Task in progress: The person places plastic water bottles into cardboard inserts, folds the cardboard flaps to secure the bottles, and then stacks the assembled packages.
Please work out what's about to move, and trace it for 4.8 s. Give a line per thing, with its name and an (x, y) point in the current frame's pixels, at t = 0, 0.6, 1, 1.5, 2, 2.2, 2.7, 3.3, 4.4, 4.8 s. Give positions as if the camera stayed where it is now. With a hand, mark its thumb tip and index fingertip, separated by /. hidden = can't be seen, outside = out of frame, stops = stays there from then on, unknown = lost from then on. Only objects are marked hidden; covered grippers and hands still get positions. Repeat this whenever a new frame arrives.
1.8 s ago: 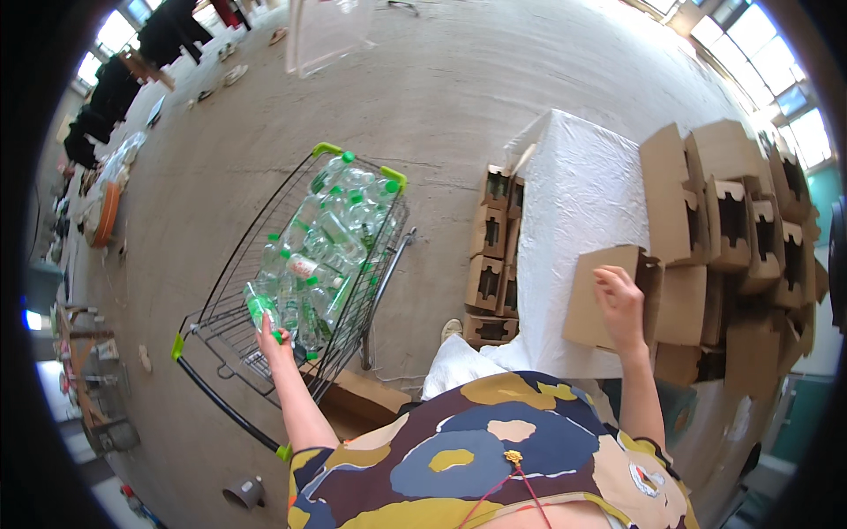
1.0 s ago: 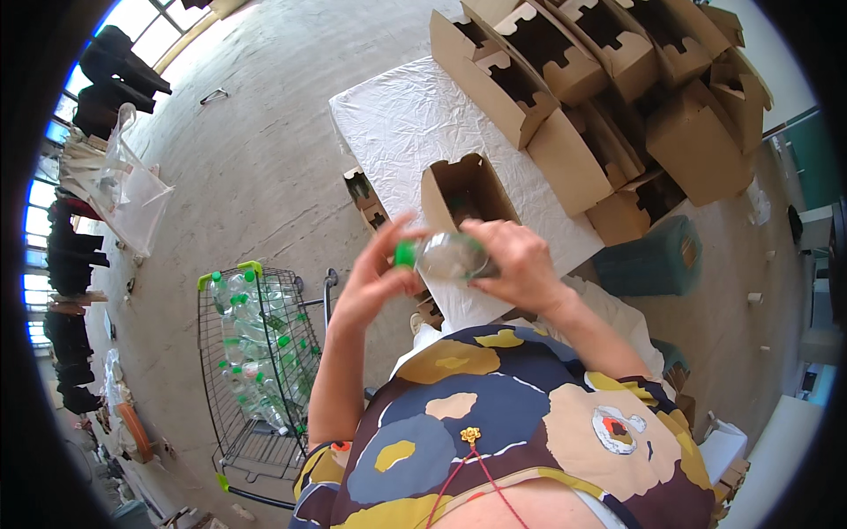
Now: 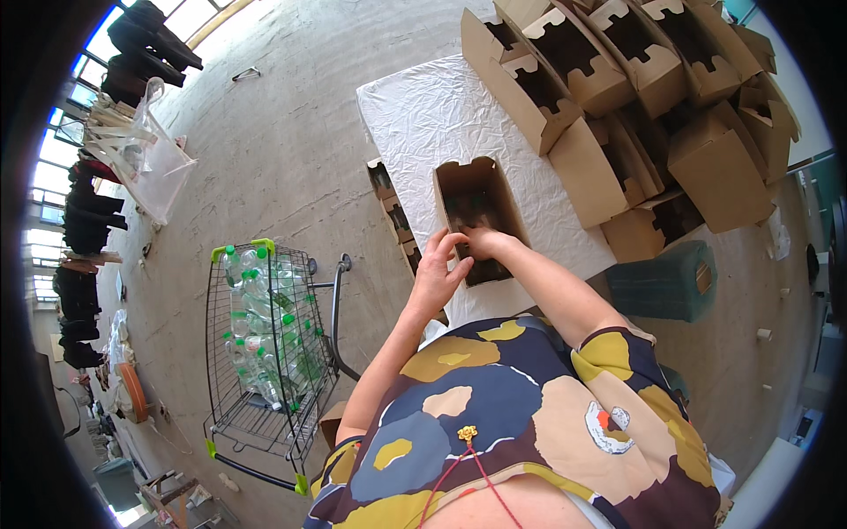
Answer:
clear water bottle with green cap: (474, 227) (485, 247) hidden hidden hidden hidden hidden hidden hidden hidden
left hand: (469, 259)/(465, 238) (494, 282)/(478, 253) (483, 268)/(493, 234) (472, 202)/(459, 155) (494, 224)/(471, 187) (499, 230)/(472, 197) (479, 202)/(474, 182) (475, 225)/(459, 199) (472, 232)/(447, 221) (451, 233)/(448, 234)
right hand: (462, 255)/(458, 233) (516, 271)/(534, 213) (504, 251)/(520, 212) (498, 248)/(509, 214) (528, 232)/(528, 213) (516, 238)/(520, 210) (496, 263)/(501, 221) (503, 227)/(513, 200) (492, 230)/(499, 217) (493, 231)/(498, 220)

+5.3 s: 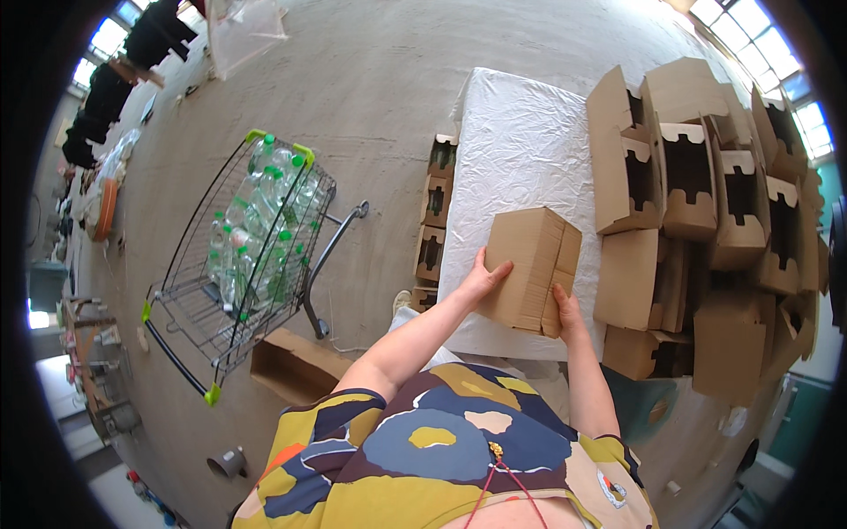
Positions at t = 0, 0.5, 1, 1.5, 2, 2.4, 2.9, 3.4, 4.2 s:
brown cardboard box: (531, 270) (477, 281) (355, 249) (337, 242) (364, 206) (393, 173) (434, 160) (466, 158) (472, 151)
left hand: (513, 262)/(487, 246) (463, 266)/(460, 261) (345, 232)/(365, 238) (331, 234)/(356, 238) (354, 206)/(377, 212) (376, 178)/(393, 184) (420, 168)/(432, 175) (459, 166)/(464, 177) (474, 160)/(471, 168)
right hand: (557, 285)/(549, 277) (513, 304)/(511, 299) (373, 276)/(400, 265) (337, 267)/(375, 241) (369, 228)/(402, 207) (400, 190)/(422, 186) (446, 183)/(460, 186) (481, 184)/(489, 192) (498, 172)/(510, 183)

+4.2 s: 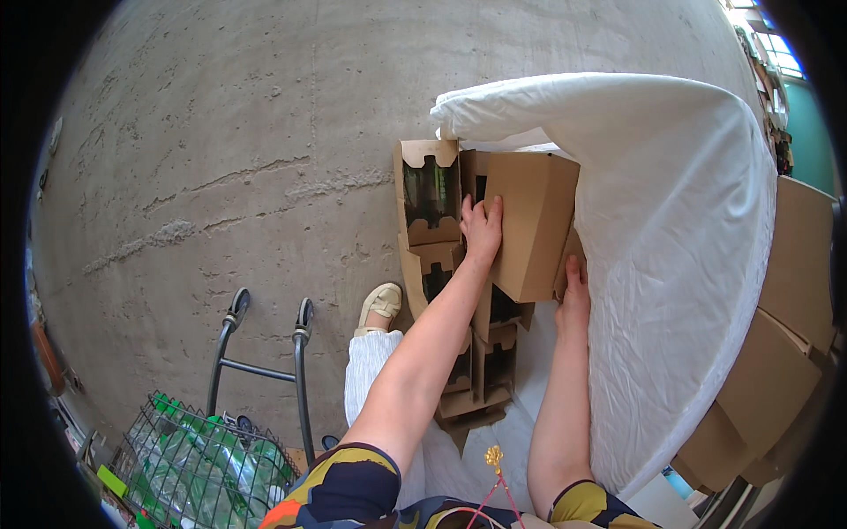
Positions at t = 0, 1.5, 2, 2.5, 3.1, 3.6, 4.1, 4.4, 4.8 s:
brown cardboard box: (525, 225) (490, 205) stops
left hand: (499, 198)/(481, 198) (503, 318)/(497, 303) (388, 423)/(383, 409) (446, 502)/(439, 480) outside/(420, 521) outside outside/(533, 518) outside/(548, 513) outside/(542, 518)
right hand: (574, 256)/(579, 250) (478, 312)/(493, 291) outside (536, 505)/(546, 495) (537, 497)/(550, 483) (518, 514)/(533, 499) (641, 484)/(653, 472) (743, 476)/(754, 477) (754, 463)/(764, 462)

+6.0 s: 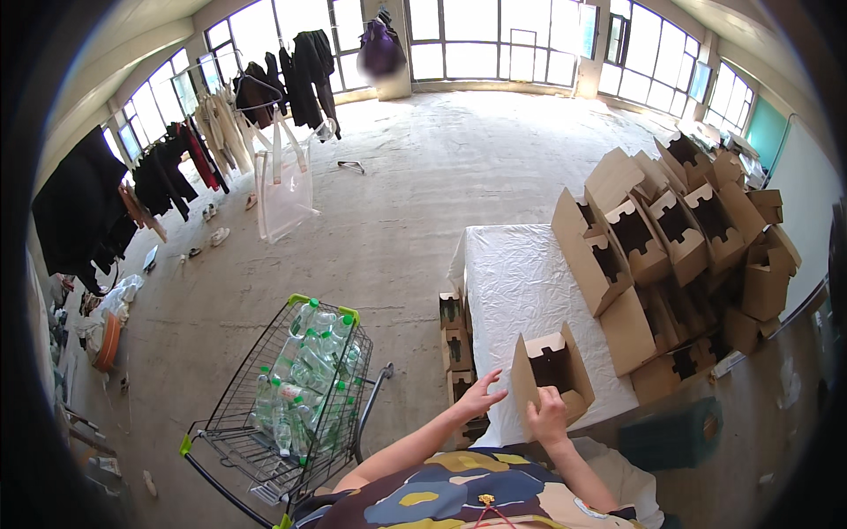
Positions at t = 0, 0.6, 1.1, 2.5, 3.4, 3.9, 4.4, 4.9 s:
clear water bottle with green cap: hidden hidden hidden hidden (333, 408) (317, 421) (364, 372) (564, 371)
left hand: (506, 391)/(499, 371) (534, 384)/(542, 363) (534, 363)/(541, 349) (409, 368)/(399, 354) (333, 419)/(325, 400) (325, 412)/(317, 394) (349, 379)/(358, 358) (565, 370)/(555, 357)
right hand: (530, 404)/(536, 392) (518, 443)/(530, 409) (528, 444)/(547, 426) (565, 388)/(569, 374) (501, 389)/(498, 372) (534, 389)/(532, 374) (580, 366)/(592, 345) (572, 381)/(576, 383)

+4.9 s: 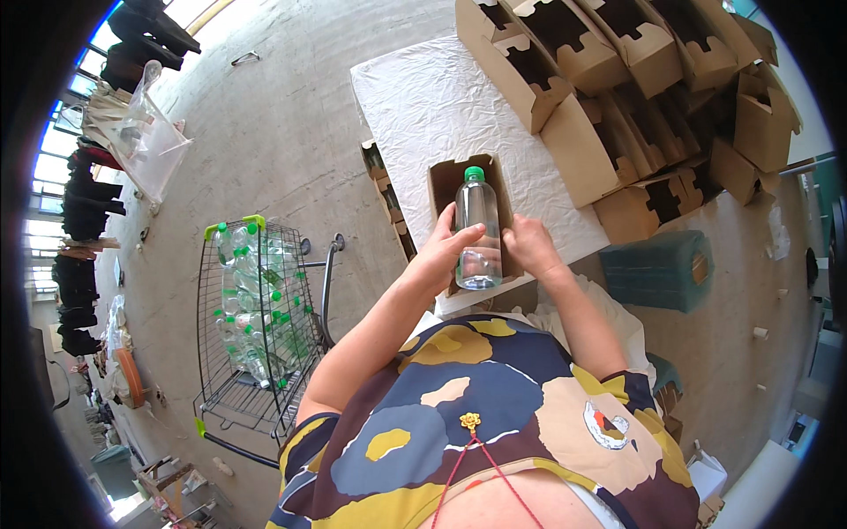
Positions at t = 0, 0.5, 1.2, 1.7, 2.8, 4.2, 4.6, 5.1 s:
brown cardboard box: (472, 222) (463, 225) (484, 229) (485, 230) (489, 236) (464, 233) stops
clear water bottle with green cap: (478, 229) (471, 213) (477, 235) stops
clear water bottle with green cap: hidden hidden hidden (249, 283) (259, 279) (450, 239) stops
left hand: (479, 227)/(470, 206) (489, 228)/(447, 209) (433, 192)/(426, 162) (261, 291)/(251, 296) (260, 271)/(272, 278) (464, 210)/(485, 209) (423, 207)/(428, 191) (454, 302)/(450, 269)
right hand: (507, 230)/(514, 230) (500, 232)/(505, 233) (523, 228)/(526, 222) (526, 225)/(527, 215) (533, 228)/(536, 224) (496, 233)/(499, 230) (490, 237)/(495, 225) (493, 281)/(509, 230)

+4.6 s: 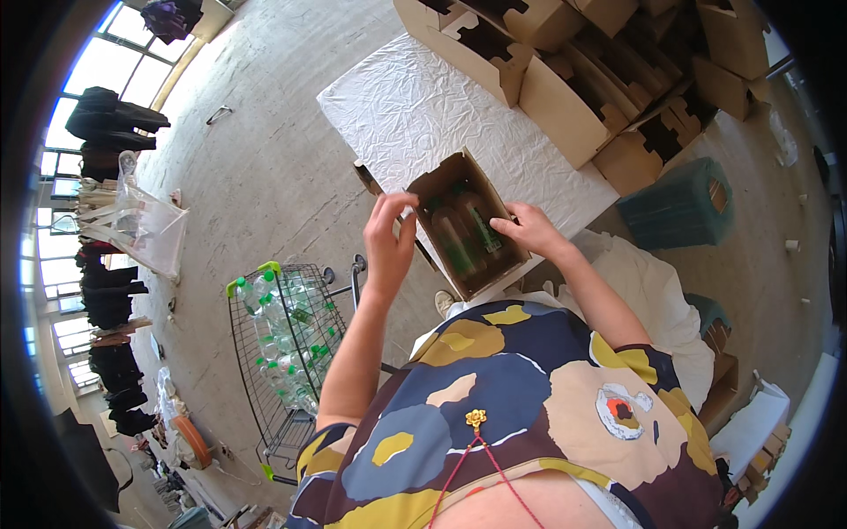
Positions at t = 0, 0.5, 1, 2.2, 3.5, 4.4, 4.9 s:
brown cardboard box: (468, 224) (467, 222) (462, 221) (461, 225) (467, 228) (468, 237) (485, 236)
left hand: (415, 217)/(415, 200) (474, 299)/(461, 269) (480, 298)/(471, 267) (447, 200)/(436, 165) (452, 230)/(414, 216) (439, 256)/(443, 243) (461, 249)/(450, 241)
right hand: (493, 225)/(496, 211) (508, 268)/(510, 213) (506, 252)/(508, 204) (506, 263)/(494, 234) (488, 233)/(498, 208) (484, 245)/(491, 226) (502, 236)/(511, 241)

